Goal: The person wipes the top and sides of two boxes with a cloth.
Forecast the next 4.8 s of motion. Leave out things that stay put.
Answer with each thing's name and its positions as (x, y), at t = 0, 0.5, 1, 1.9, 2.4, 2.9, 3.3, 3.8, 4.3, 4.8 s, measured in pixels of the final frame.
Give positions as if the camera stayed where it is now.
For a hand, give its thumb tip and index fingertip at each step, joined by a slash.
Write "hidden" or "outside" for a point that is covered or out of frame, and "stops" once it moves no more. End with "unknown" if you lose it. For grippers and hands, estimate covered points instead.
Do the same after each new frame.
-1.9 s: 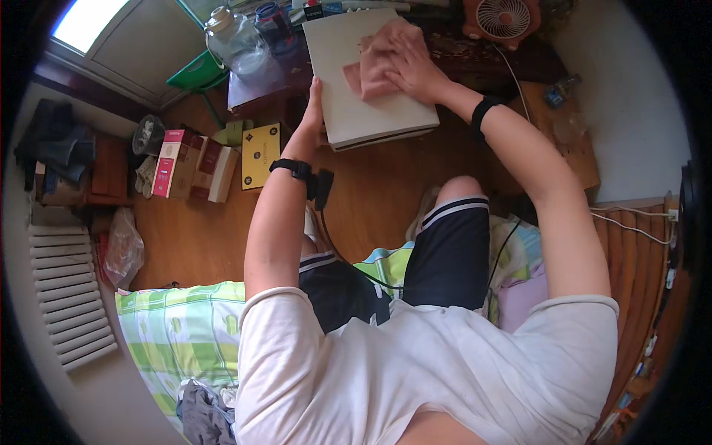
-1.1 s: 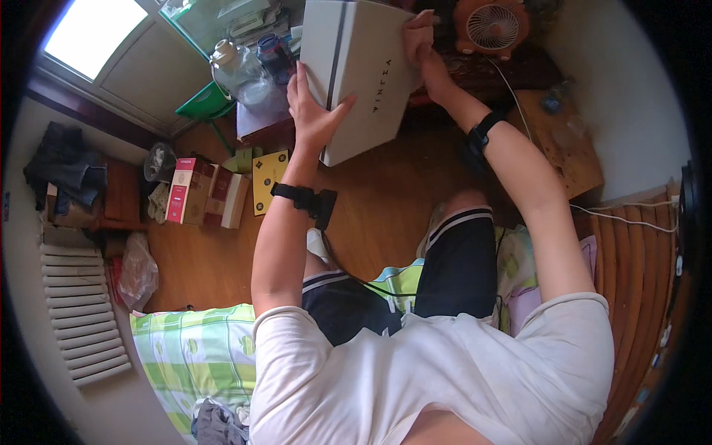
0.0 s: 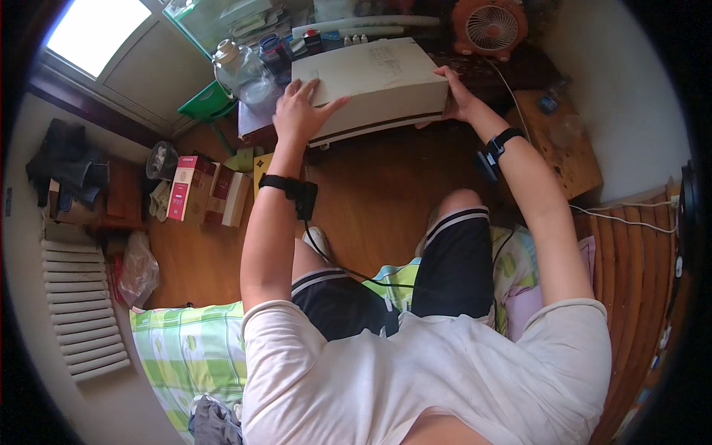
pink cloth: (448, 107) (455, 64) (362, 84) (386, 65) (344, 68) (321, 73) (371, 66) (396, 54) (325, 97) (410, 82)
left hand: (345, 97)/(315, 80) (355, 105)/(321, 80) (324, 85)/(316, 77) (311, 88)/(300, 70) (310, 89)/(295, 81) (306, 96)/(294, 86) (303, 91)/(296, 84) (305, 87)/(301, 82) (306, 86)/(325, 98) (305, 87)/(317, 105)
right hand: (435, 62)/(418, 79) (437, 61)/(447, 65) (361, 89)/(357, 61) (368, 69)/(363, 42) (326, 76)/(322, 47) (310, 80)/(296, 56) (349, 73)/(344, 45) (381, 50)/(386, 23) (324, 128)/(310, 88) (400, 107)/(391, 67)

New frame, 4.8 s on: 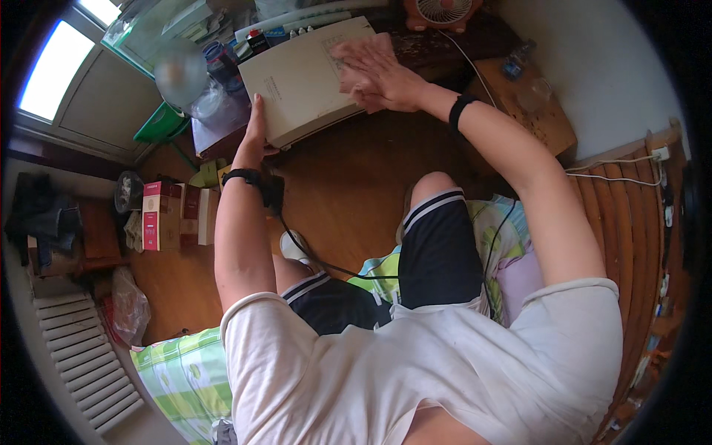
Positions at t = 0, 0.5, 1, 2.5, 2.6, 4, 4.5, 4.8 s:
white shoebox with dark stripe: (316, 81) (319, 78) (310, 81) (327, 72) (326, 76) (297, 73) (332, 101) (320, 119)
pink cloth: (365, 69) (283, 100) (366, 71) (273, 70) (276, 82) (350, 89) (370, 137) (361, 155)
left hand: (256, 91)/(272, 107) (250, 95)/(268, 109) (253, 93)/(269, 107) (238, 95)/(271, 101) (242, 93)/(276, 98) (296, 87)/(229, 56) (320, 143)/(325, 75) (294, 124)/(258, 79)
right hand: (358, 96)/(343, 56) (289, 127)/(264, 95) (357, 94)/(343, 58) (256, 113)/(240, 95) (266, 121)/(246, 103) (340, 26)/(332, 22) (370, 25)/(340, 65) (366, 58)/(346, 79)

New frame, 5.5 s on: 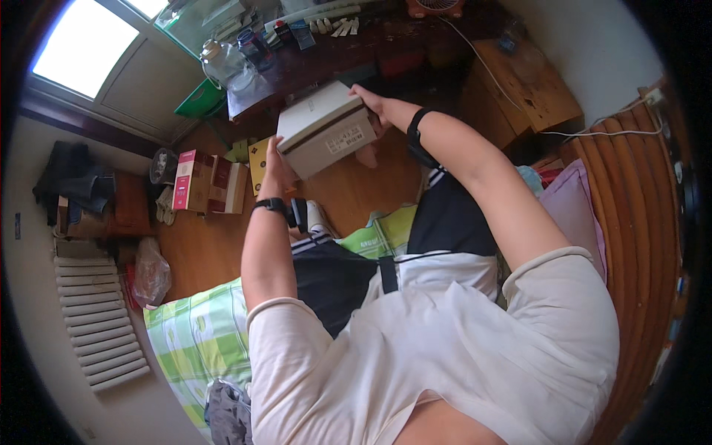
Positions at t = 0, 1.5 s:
left hand: (278, 129)/(299, 129) (343, 101)/(325, 95)
right hand: (345, 87)/(345, 114) (388, 71)/(385, 70)

